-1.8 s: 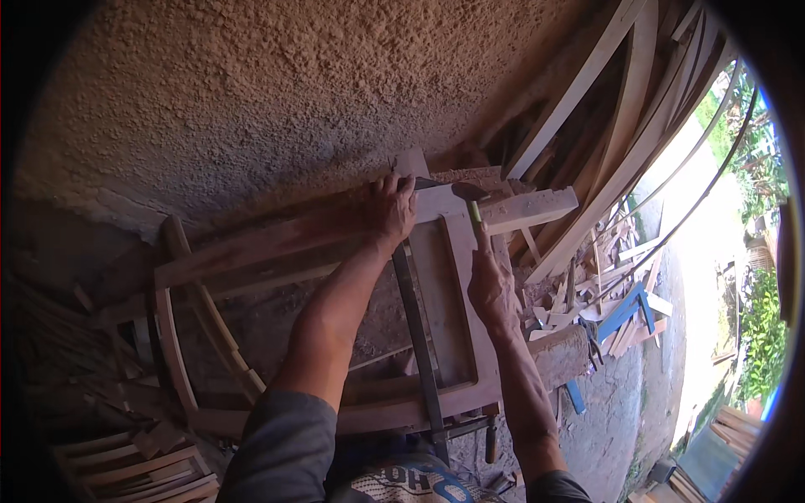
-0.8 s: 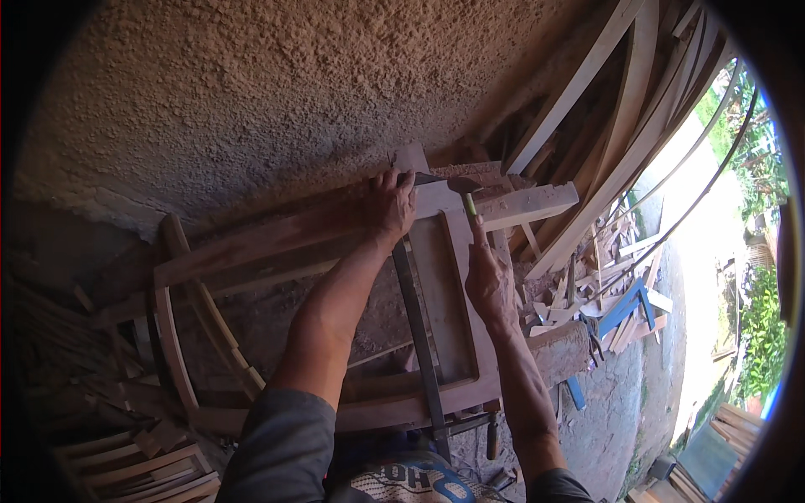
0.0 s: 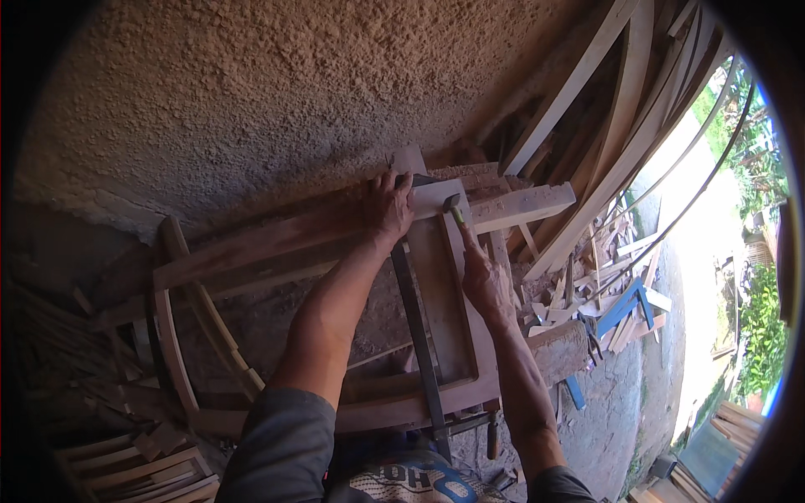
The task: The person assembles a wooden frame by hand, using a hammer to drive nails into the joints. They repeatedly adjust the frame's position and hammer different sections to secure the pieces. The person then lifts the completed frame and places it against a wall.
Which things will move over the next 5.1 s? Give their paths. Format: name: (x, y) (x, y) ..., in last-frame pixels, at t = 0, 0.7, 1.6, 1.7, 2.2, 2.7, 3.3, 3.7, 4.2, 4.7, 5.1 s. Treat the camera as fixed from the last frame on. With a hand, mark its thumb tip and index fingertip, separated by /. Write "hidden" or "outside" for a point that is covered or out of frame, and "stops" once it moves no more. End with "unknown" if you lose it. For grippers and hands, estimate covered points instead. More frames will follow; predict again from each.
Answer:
green-handled hammer: (463, 228) (562, 372) (549, 379) stops
long metal bar clamp: (420, 346) (420, 346) (416, 383) (419, 386) (419, 371) (428, 358) (429, 385) (423, 378) (427, 383) (430, 385) (431, 391)
curved wooden frame: (328, 318) (310, 317) (301, 312) (304, 315) (308, 297) (305, 293) (320, 297) stops
left hand: (411, 192)/(409, 173) (452, 250)/(452, 218) (480, 379)/(487, 343) (483, 387)/(490, 345) (488, 392)/(493, 342) (497, 389)/(497, 343) (432, 414)/(433, 418) (440, 384)/(445, 391) (441, 384)/(450, 397) (445, 387)/(450, 396) (439, 386)/(440, 393)
right hand: (469, 257)/(471, 221) (542, 380)/(557, 374) (469, 434)/(456, 425) (469, 436)/(458, 424) (469, 428)/(471, 412) (474, 417)/(486, 399) (479, 425)/(478, 411) (474, 419)/(493, 405) (472, 420)/(483, 406) (475, 425)/(481, 414) (486, 426)/(486, 420)

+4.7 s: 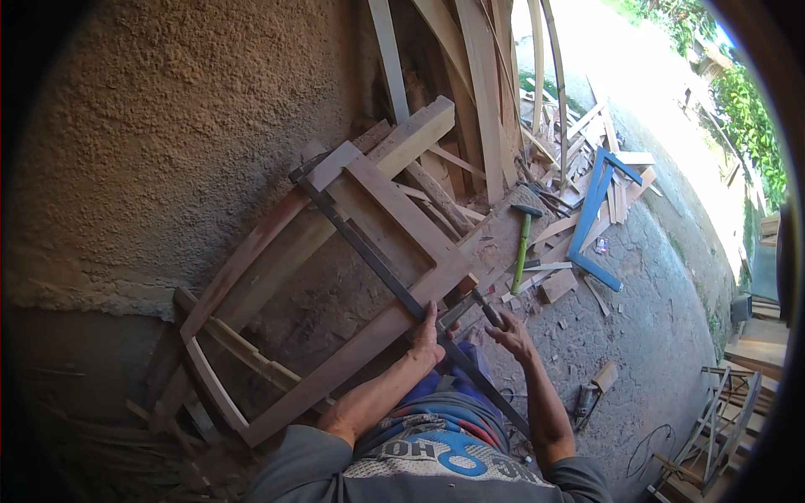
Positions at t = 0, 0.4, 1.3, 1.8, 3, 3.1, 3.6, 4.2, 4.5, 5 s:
long metal bar clamp: (405, 297) (415, 295) (431, 277) (485, 218) (469, 220) (466, 217) (328, 258) stops
notched pale wooden batten: (252, 358) (252, 358) (252, 358) (252, 358) (252, 358) (252, 358) (252, 358) (237, 368) stops
left hand: (430, 300)/(445, 311) (425, 302)/(435, 313) (443, 285)/(455, 292) (491, 224)/(501, 230) (376, 372)/(375, 373) (376, 375)/(368, 378) (347, 394)/(315, 400) (321, 438)/(298, 441) (359, 388)/(369, 384) (366, 372)/(369, 367)
right hand: (486, 328)/(490, 318) (495, 323)/(496, 320) (480, 374)/(493, 370) (535, 304)/(548, 304) (552, 265)/(553, 260) (551, 258)/(553, 250) (398, 334)/(372, 335) (400, 336)/(372, 339) (329, 279)/(310, 264) (267, 235)/(283, 220)

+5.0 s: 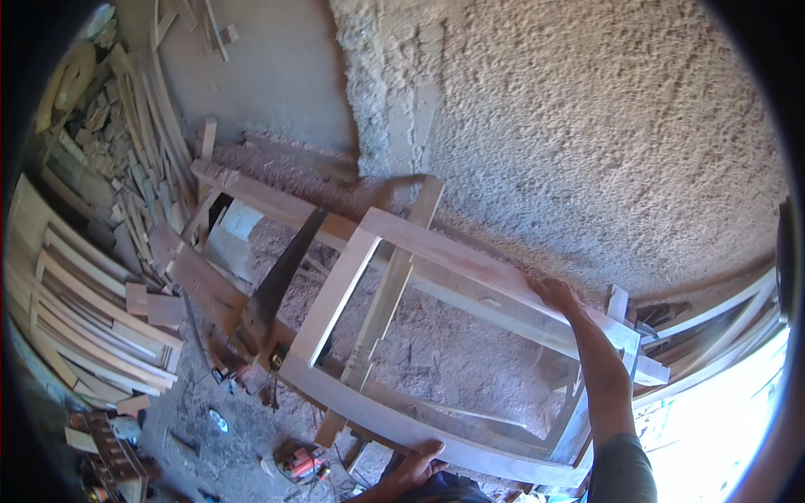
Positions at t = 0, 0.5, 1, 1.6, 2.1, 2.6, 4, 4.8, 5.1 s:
long metal bar clamp: (573, 453) (573, 453) (573, 453) (573, 453) (573, 453) (573, 453) (573, 453) (569, 432) (572, 439)
curved wooden frame: (459, 346) (495, 349) (605, 347) (646, 306) (497, 348) (483, 352) (495, 368) stops
left hand: (440, 446)/(442, 442) (430, 459)/(434, 456) (386, 475)/(393, 417) unknown
right hand: (530, 282)/(542, 285) (614, 315)/(624, 327) unknown

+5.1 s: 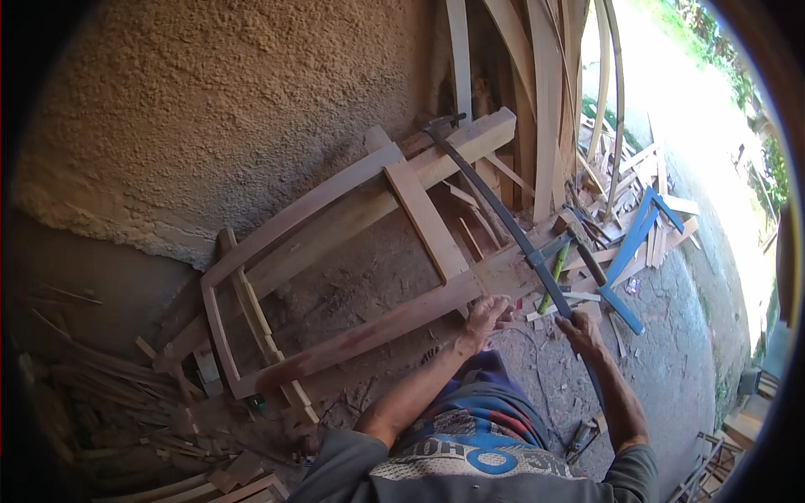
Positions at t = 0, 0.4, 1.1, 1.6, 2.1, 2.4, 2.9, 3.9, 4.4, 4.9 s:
long metal bar clamp: (522, 240) (489, 245) (429, 292) (419, 295) (408, 291) (407, 290) (409, 291) stops
left hand: (504, 300)/(508, 301) (497, 273)/(509, 281) (440, 314)/(452, 321) (440, 328)/(450, 338) (429, 316)/(437, 329) (429, 318)/(435, 333) (428, 316)/(435, 332) (430, 318)/(440, 330) (435, 317)/(438, 333) (431, 319)/(434, 338)
right hand: (557, 318)/(567, 333) (517, 359)/(531, 365) (457, 397)/(472, 402) (447, 394)/(462, 401) (448, 396)/(459, 402) (446, 397)/(458, 404) (483, 383)/(495, 375) (454, 384)/(457, 389) (472, 382)/(473, 382) (513, 357)/(501, 355)

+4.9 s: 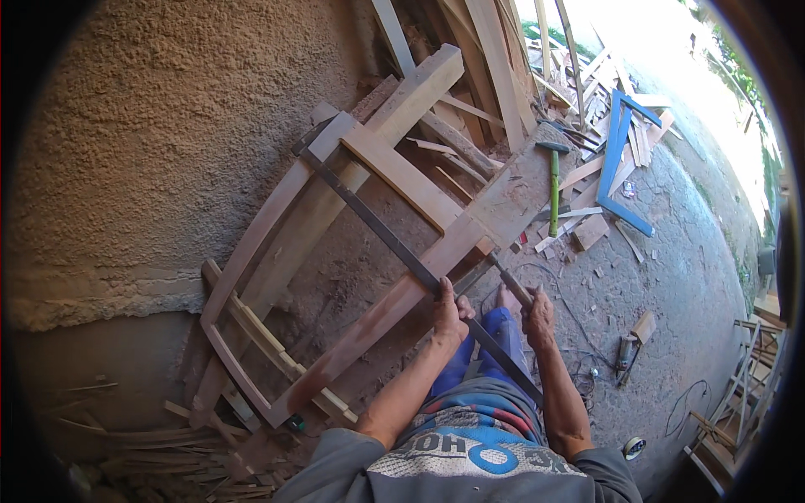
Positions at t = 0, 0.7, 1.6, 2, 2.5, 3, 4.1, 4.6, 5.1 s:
long metal bar clamp: (413, 263) (416, 268) (417, 269) (423, 263) (428, 258) (439, 251) (425, 255) stops
curved wooden frame: (337, 269) (337, 269) (338, 268) (345, 268) (330, 265) (334, 266) (346, 260) (353, 263) (347, 265)
left hand: (441, 277)/(451, 297) (441, 277)/(457, 289) (377, 304)/(401, 290) (386, 303)/(411, 291) (366, 325)/(385, 313) (396, 318)/(421, 318) (367, 106)/(359, 110) (341, 127)/(334, 122) (477, 261)/(459, 229)
right hand: (539, 291)/(526, 293) (511, 289)/(515, 280) (485, 232)/(488, 222) (485, 249)/(493, 228) (486, 236)/(487, 217) (500, 236)/(501, 216) (503, 227)/(500, 242) (502, 231)/(500, 248) (547, 201)/(561, 183)

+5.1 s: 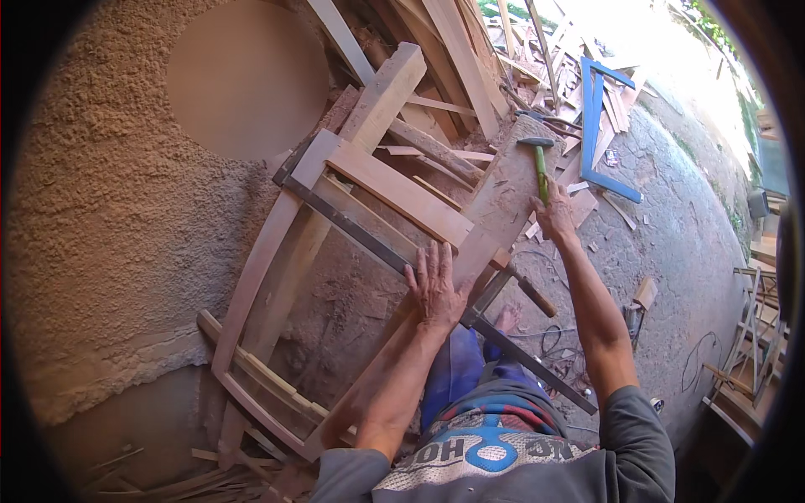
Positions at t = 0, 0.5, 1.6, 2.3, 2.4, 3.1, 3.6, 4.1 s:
green-handled hammer: (542, 179) (521, 219) (506, 214) (531, 204) (535, 206) stops
long metal bar clamp: (413, 273) (413, 273) (413, 273) (413, 273) (413, 273) (429, 285) (422, 277) (421, 278)
right hand: (534, 198)/(546, 176) (525, 228)/(518, 227) (505, 222)/(496, 203) (529, 202)/(535, 178) (531, 217)/(536, 200) (521, 290)/(520, 272) (528, 289)/(528, 270) (521, 363)/(521, 354)

